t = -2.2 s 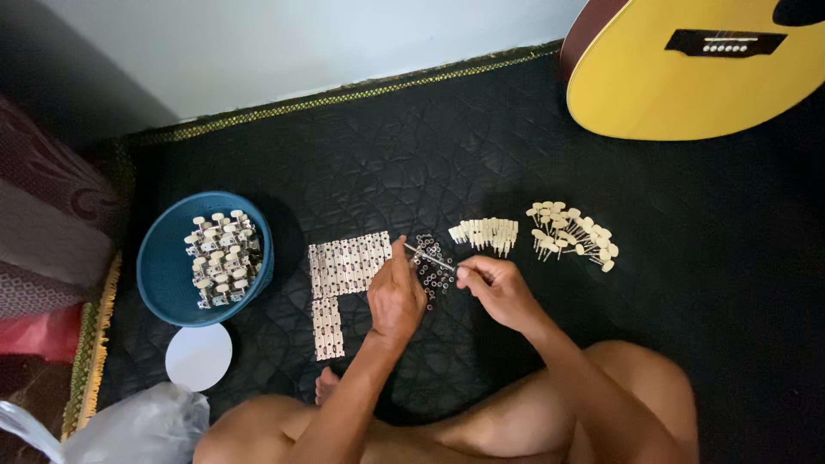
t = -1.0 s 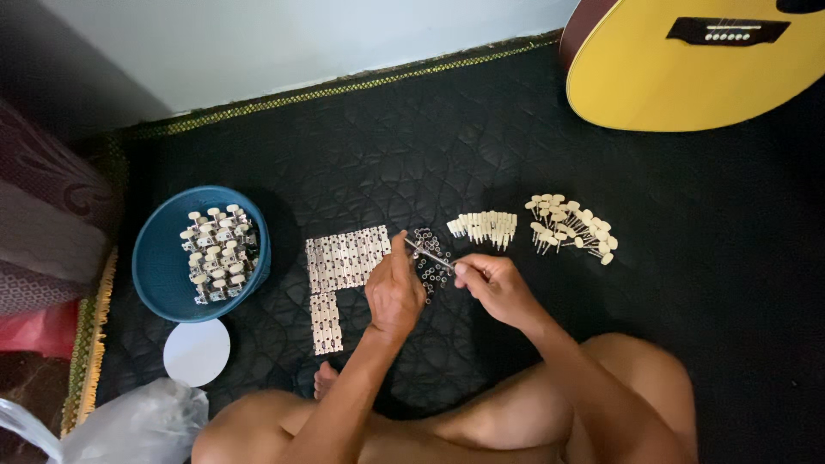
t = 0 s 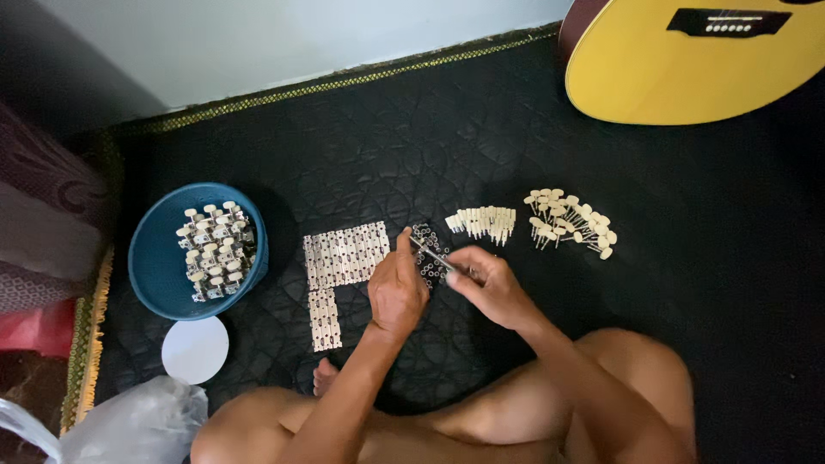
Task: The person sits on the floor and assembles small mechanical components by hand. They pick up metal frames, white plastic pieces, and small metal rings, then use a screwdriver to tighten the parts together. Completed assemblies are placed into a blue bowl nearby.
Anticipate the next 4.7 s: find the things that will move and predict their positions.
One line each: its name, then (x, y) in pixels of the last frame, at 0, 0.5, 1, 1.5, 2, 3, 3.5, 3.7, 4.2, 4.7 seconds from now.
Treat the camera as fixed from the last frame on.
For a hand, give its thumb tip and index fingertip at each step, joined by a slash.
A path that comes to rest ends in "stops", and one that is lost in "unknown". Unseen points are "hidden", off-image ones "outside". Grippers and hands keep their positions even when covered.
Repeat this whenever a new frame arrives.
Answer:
black-handled screwdriver: (451, 267) (453, 275) (451, 276) (453, 272) (452, 323) (454, 339) stops
metal tuner frame with white knob: (418, 245) (420, 247) (422, 248) (424, 249) (411, 249) (437, 264) (434, 264) (442, 269) stops
left hand: (409, 260)/(406, 229) (408, 263)/(410, 231) (412, 267)/(411, 235) (412, 261)/(406, 227) (404, 243)/(418, 238) (430, 257)/(444, 256) (426, 257)/(439, 259) (435, 261)/(449, 261) stops
right hand: (456, 265)/(446, 275) (458, 264)/(446, 284) (455, 271)/(445, 284) (448, 281)/(449, 267) (449, 337)/(453, 323) (446, 268)/(445, 271) (438, 275)/(444, 276) (443, 265)/(444, 282) (442, 268)/(446, 289) (445, 263)/(445, 282)

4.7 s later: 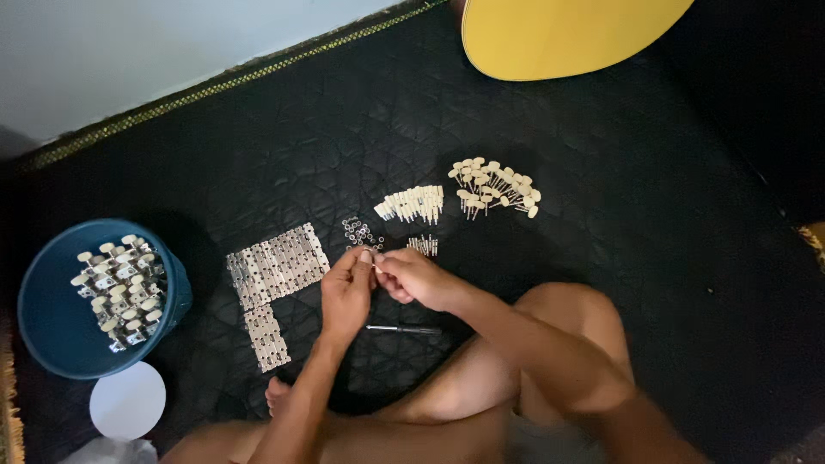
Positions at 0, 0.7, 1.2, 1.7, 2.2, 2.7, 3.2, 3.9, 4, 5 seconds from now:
metal tuner frame with white knob: (373, 260) (370, 260) (354, 253) (356, 251) (356, 247) (366, 242) (371, 248) (370, 244) (369, 244) (367, 259)
tuning key with white knob: hidden hidden hidden hidden (481, 217) (419, 231) (379, 250) (376, 253) (376, 256) (375, 265)
left hand: (362, 253)/(379, 253) (359, 254)/(373, 252) (348, 255)/(345, 245) (357, 256)/(363, 241) (356, 252)/(359, 235) (369, 261)/(377, 240) (375, 271)/(381, 245) (373, 268)/(379, 249) (370, 266)/(376, 254) (356, 264)/(368, 269)
right hand: (376, 255)/(380, 273) (376, 259)/(376, 274) (501, 193)/(495, 189) (474, 220)/(479, 203) (481, 223)/(486, 215) (422, 233)/(417, 227) (378, 254)/(372, 246) (384, 256)/(374, 252) (381, 256)/(371, 255) (381, 263)/(377, 269)

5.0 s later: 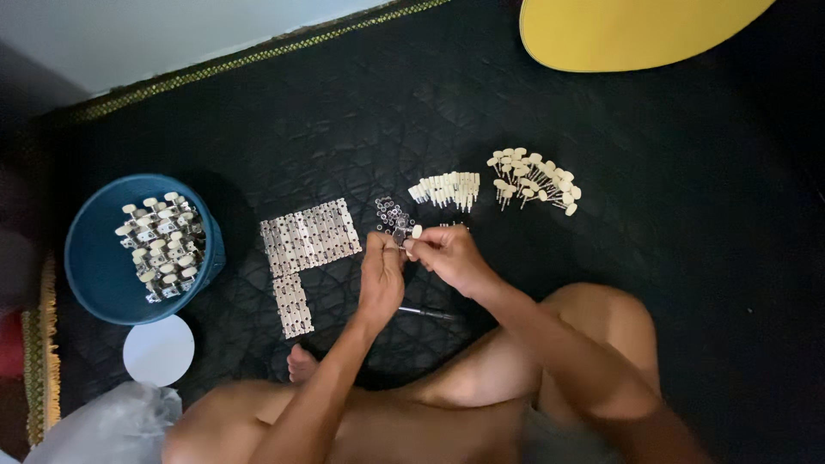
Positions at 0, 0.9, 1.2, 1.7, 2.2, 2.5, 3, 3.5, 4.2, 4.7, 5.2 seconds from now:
metal tuner frame with white knob: (400, 241) (398, 234) (401, 234) (398, 236) (385, 229) (392, 233) (406, 238) (420, 247) (419, 249) (414, 251) (400, 242)
tuning key with white knob: (407, 247) (405, 244) (411, 242) (406, 246) (397, 228) (402, 229) (419, 238) (433, 250) (432, 253) (427, 252) (415, 246)
left hand: (389, 244)/(400, 251) (384, 239)/(394, 246) (387, 239)/(402, 244) (386, 240)/(398, 245) (379, 231)/(387, 228) (392, 237)/(394, 223) (412, 249)/(413, 231) (425, 259)/(422, 236) (425, 262)/(424, 238) (420, 261)/(421, 241) (407, 257)/(412, 238)
right hand: (413, 246)/(408, 252) (404, 245)/(403, 242) (412, 237)/(411, 255) (408, 241)/(409, 254) (475, 235)/(475, 219) (469, 243)/(468, 231) (469, 247)/(467, 241) (426, 247)/(422, 245) (423, 249)/(423, 246) (427, 251)/(419, 248) (406, 244)/(404, 237)

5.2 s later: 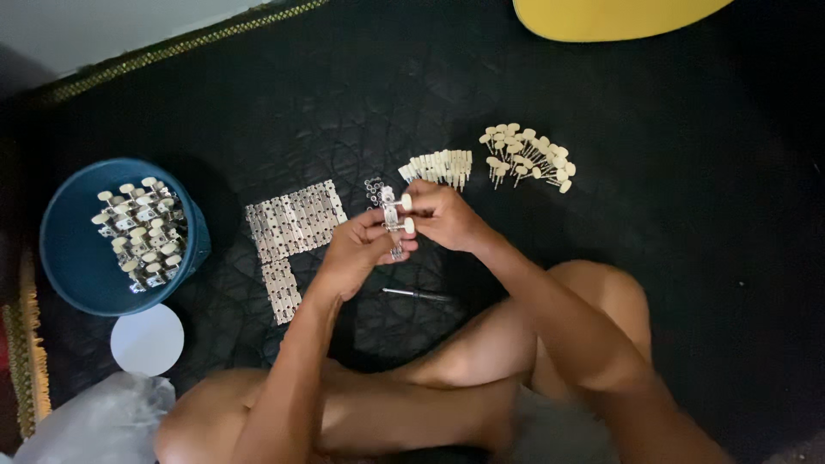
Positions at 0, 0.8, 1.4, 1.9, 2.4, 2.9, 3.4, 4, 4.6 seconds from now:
black-handled screwdriver: (418, 294) (418, 294) (418, 294) (418, 294) (418, 294) (418, 294) (416, 293) (433, 192) (408, 203)
metal tuner frame with white knob: (392, 222) (369, 204) (389, 209) (391, 214) (393, 214) (394, 218) (376, 207) (366, 201) (371, 201)
tuning key with white knob: (407, 226) (383, 203) hidden hidden hidden hidden (390, 205) (380, 199) hidden
left hand: (399, 237)/(404, 217) (374, 215)/(368, 202) (393, 225)/(389, 209) (396, 225)/(392, 209) (397, 229)/(394, 213) (403, 227)/(398, 217) (380, 219)/(377, 208) (371, 215)/(365, 204) (373, 214)/(368, 204)
right hand: (399, 224)/(396, 216) (407, 221)/(413, 225) (398, 210)/(395, 209) (397, 214)/(391, 215) (397, 212)/(391, 212) (402, 212)/(394, 207) (423, 309)/(423, 283) (426, 218)/(410, 195) (415, 208)/(402, 200)

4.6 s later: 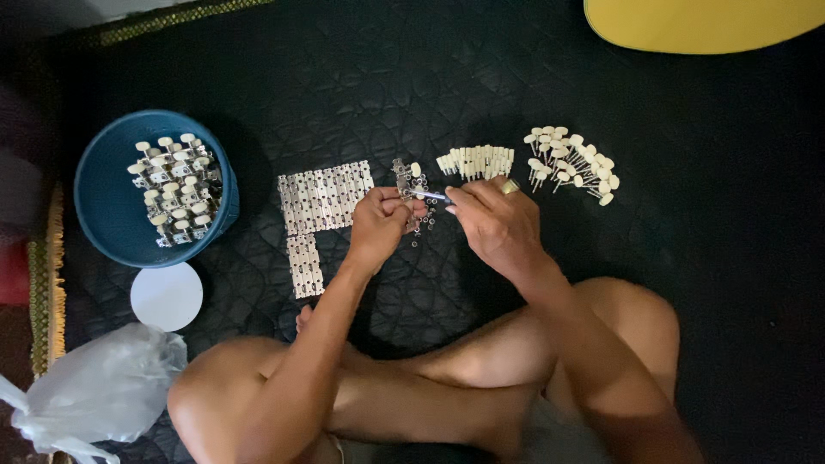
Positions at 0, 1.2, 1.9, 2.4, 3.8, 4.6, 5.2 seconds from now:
left hand: (408, 204)/(402, 193) (403, 204)/(395, 186) (403, 202)/(393, 179) (398, 200)/(387, 179) stops
right hand: (455, 204)/(444, 195) (446, 217)/(442, 204) (448, 215)/(453, 198) (449, 219)/(456, 197) (452, 204)/(445, 202) (454, 200)/(447, 196) (447, 212)/(451, 192)

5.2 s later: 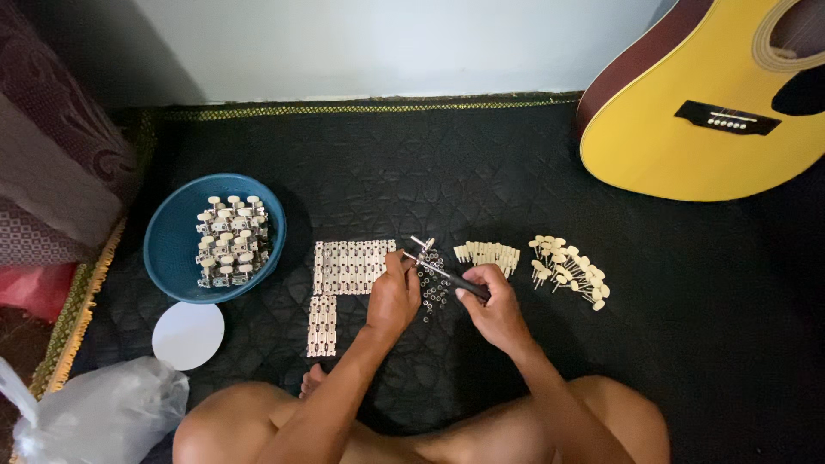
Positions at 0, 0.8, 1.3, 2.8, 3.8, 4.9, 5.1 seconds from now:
black-handled screwdriver: (458, 280) (457, 278) (457, 281) (451, 289) (441, 351) (448, 358) (448, 358)
metal tuner frame with white knob: (420, 258) (420, 258) (421, 259) (425, 263) (396, 250) (438, 283) (441, 286)
left hand: (413, 275)/(405, 255) (413, 275)/(405, 256) (414, 275)/(407, 256) (414, 281)/(423, 261) (404, 251)/(409, 251) (440, 281)/(447, 281) (442, 282)/(448, 279)
right hand: (459, 293)/(464, 275) (459, 291)/(465, 275) (463, 286)/(458, 284) (454, 300)/(452, 287) (443, 354)/(437, 347) (452, 290)/(449, 286) (452, 286)/(452, 286)

